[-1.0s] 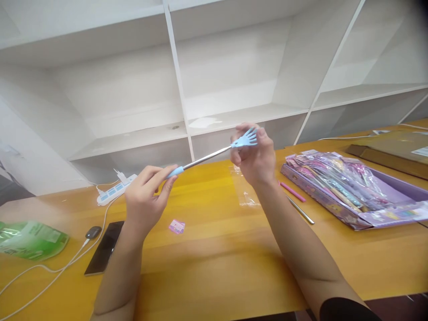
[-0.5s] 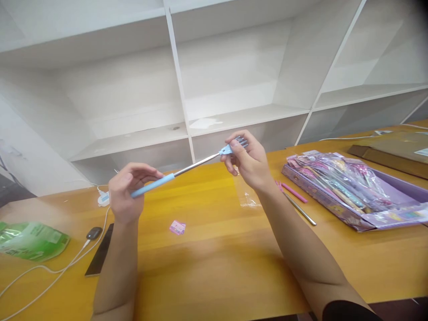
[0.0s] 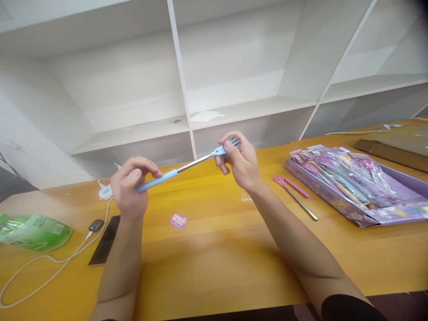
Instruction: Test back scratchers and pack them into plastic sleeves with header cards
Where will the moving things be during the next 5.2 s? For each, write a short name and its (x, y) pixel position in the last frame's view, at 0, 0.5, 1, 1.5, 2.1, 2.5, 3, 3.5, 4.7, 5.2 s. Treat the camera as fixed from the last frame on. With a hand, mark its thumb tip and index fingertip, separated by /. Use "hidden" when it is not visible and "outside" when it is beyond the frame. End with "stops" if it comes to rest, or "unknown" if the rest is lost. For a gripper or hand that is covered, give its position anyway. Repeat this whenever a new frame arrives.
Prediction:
blue telescopic back scratcher: (189, 166) (188, 168) (186, 170) (188, 170) (191, 165) (183, 167) (191, 173) (183, 162) (212, 142) (212, 141)
left hand: (140, 169)/(154, 173) (148, 169)/(159, 176) (150, 169)/(161, 177) (152, 167)/(163, 176) (174, 177)/(176, 169) (177, 172)/(182, 165) (191, 175)/(187, 179) (175, 166)/(169, 169) (130, 158)/(125, 159) (128, 151)/(120, 157)
right hand: (225, 139)/(223, 145) (220, 144)/(219, 150) (212, 150)/(213, 155) (212, 151)/(210, 155) (205, 161)/(214, 159) (198, 167)/(197, 152) (205, 164)/(195, 170) (222, 152)/(210, 157) (305, 124)/(294, 125) (310, 122)/(302, 119)

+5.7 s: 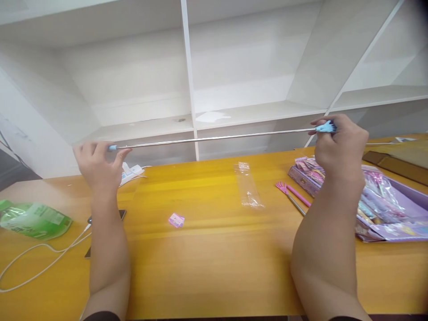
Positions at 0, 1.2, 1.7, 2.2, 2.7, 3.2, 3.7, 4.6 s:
blue telescopic back scratcher: (214, 138) (199, 150) (195, 154) (191, 171) (191, 169) (188, 166) (188, 151) (210, 139)
left hand: (128, 145)/(116, 149) (165, 156)/(158, 157) (169, 160)/(164, 159) (194, 170)/(189, 171) (189, 171)/(190, 168) (186, 167)/(187, 167) (159, 155)/(161, 155) (124, 152)/(121, 151)
right hand: (321, 131)/(310, 124) (260, 137)/(259, 136) (247, 142)/(247, 141) (206, 169)/(207, 169) (201, 169)/(208, 171) (204, 162)/(211, 169) (237, 142)/(244, 147) (316, 124)/(322, 129)

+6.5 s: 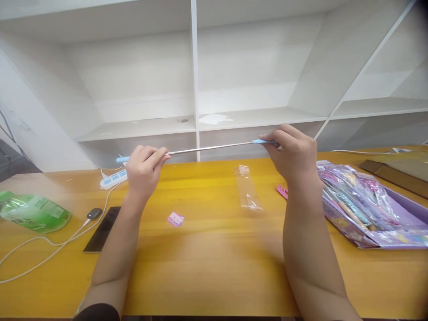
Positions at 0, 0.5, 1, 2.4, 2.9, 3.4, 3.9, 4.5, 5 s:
blue telescopic back scratcher: (201, 149) (191, 157) (194, 164) (192, 170) (187, 157) (190, 148) (206, 144) (234, 133) (244, 133)
left hand: (170, 155)/(171, 155) (174, 159)/(176, 158) (187, 165)/(189, 165) (190, 170)/(194, 167) (170, 158)/(171, 156) (151, 151)/(150, 150) (123, 151)/(122, 147) (127, 147)/(124, 145) (116, 150)/(121, 145)
right hand: (262, 138)/(261, 144) (242, 145)/(240, 152) (231, 151)/(230, 161) (208, 173)/(207, 175) (235, 158)/(228, 162) (255, 147)/(246, 152) (308, 141)/(299, 143) (360, 124)/(356, 115) unknown

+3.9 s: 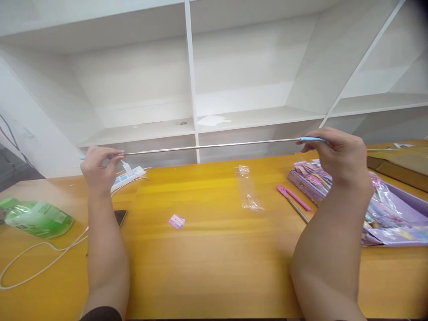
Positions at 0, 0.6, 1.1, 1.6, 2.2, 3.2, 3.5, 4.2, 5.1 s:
blue telescopic back scratcher: (204, 146) (231, 136) (240, 135) (235, 137) (221, 140) (192, 156) (192, 157) (190, 171) (244, 157)
left hand: (123, 156)/(123, 152) (128, 152)/(124, 150) (116, 155)/(121, 150) (119, 156)/(126, 153) (140, 160)/(147, 155) (171, 166)/(180, 158) (173, 166)/(182, 159) (190, 174)/(195, 171) (200, 187)/(200, 191)
right hand: (305, 141)/(297, 143) (355, 122)/(351, 113) unknown

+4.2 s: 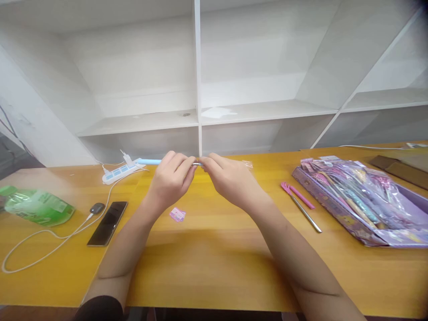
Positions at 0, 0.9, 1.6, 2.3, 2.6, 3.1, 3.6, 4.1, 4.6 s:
blue telescopic back scratcher: (193, 164) (250, 151) (256, 167) (242, 157) (220, 153) (208, 165) (213, 168) (217, 165) (188, 152)
clear plastic sleeve: (248, 167) (248, 167) (253, 182) (218, 158) (164, 131) (141, 133) (150, 139) (144, 138) (133, 136)
left hand: (192, 167)/(198, 164) (202, 181)/(202, 185) (204, 184)/(202, 189) (230, 189)/(226, 189) (202, 160)/(199, 159) (180, 147)/(184, 151) (186, 151)/(193, 153) (186, 151)/(189, 151) (177, 146)/(181, 145)
right hand: (212, 168)/(201, 167) (250, 131)/(247, 135) (256, 178)/(258, 175) (217, 147)/(221, 146) (220, 154)/(223, 172) (208, 166)/(207, 177) (206, 170)/(204, 147) (203, 167)/(208, 156) (208, 161)/(211, 167)

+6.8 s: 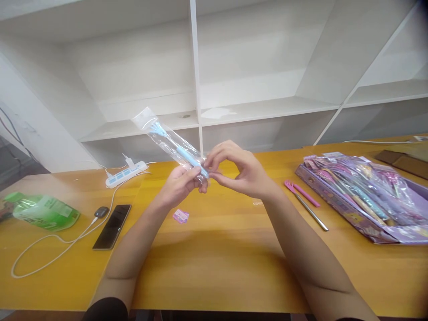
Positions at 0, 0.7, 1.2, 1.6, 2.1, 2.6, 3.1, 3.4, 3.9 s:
blue telescopic back scratcher: (180, 151) (182, 149) (179, 151) (180, 155) (164, 152) (160, 156) (166, 158) (168, 161) (175, 160)
clear plastic sleeve: (173, 144) (172, 141) (170, 142) (170, 146) (145, 143) (149, 154) (151, 152) (155, 156) (163, 153)
left hand: (202, 165)/(210, 178) (203, 166)/(212, 180) (208, 177)/(210, 192) (214, 183)/(215, 191) (208, 172)/(212, 166) (201, 164)/(201, 174) (210, 175)/(209, 170) (212, 178)/(212, 174) (213, 182)/(214, 179)
right hand: (210, 174)/(213, 174) (201, 179)/(203, 171) (201, 184)/(205, 169) (212, 171)/(211, 176) (216, 156)/(217, 165) (198, 170)/(201, 182) (200, 168)/(212, 174) (203, 164)/(215, 176) (206, 163)/(215, 178)

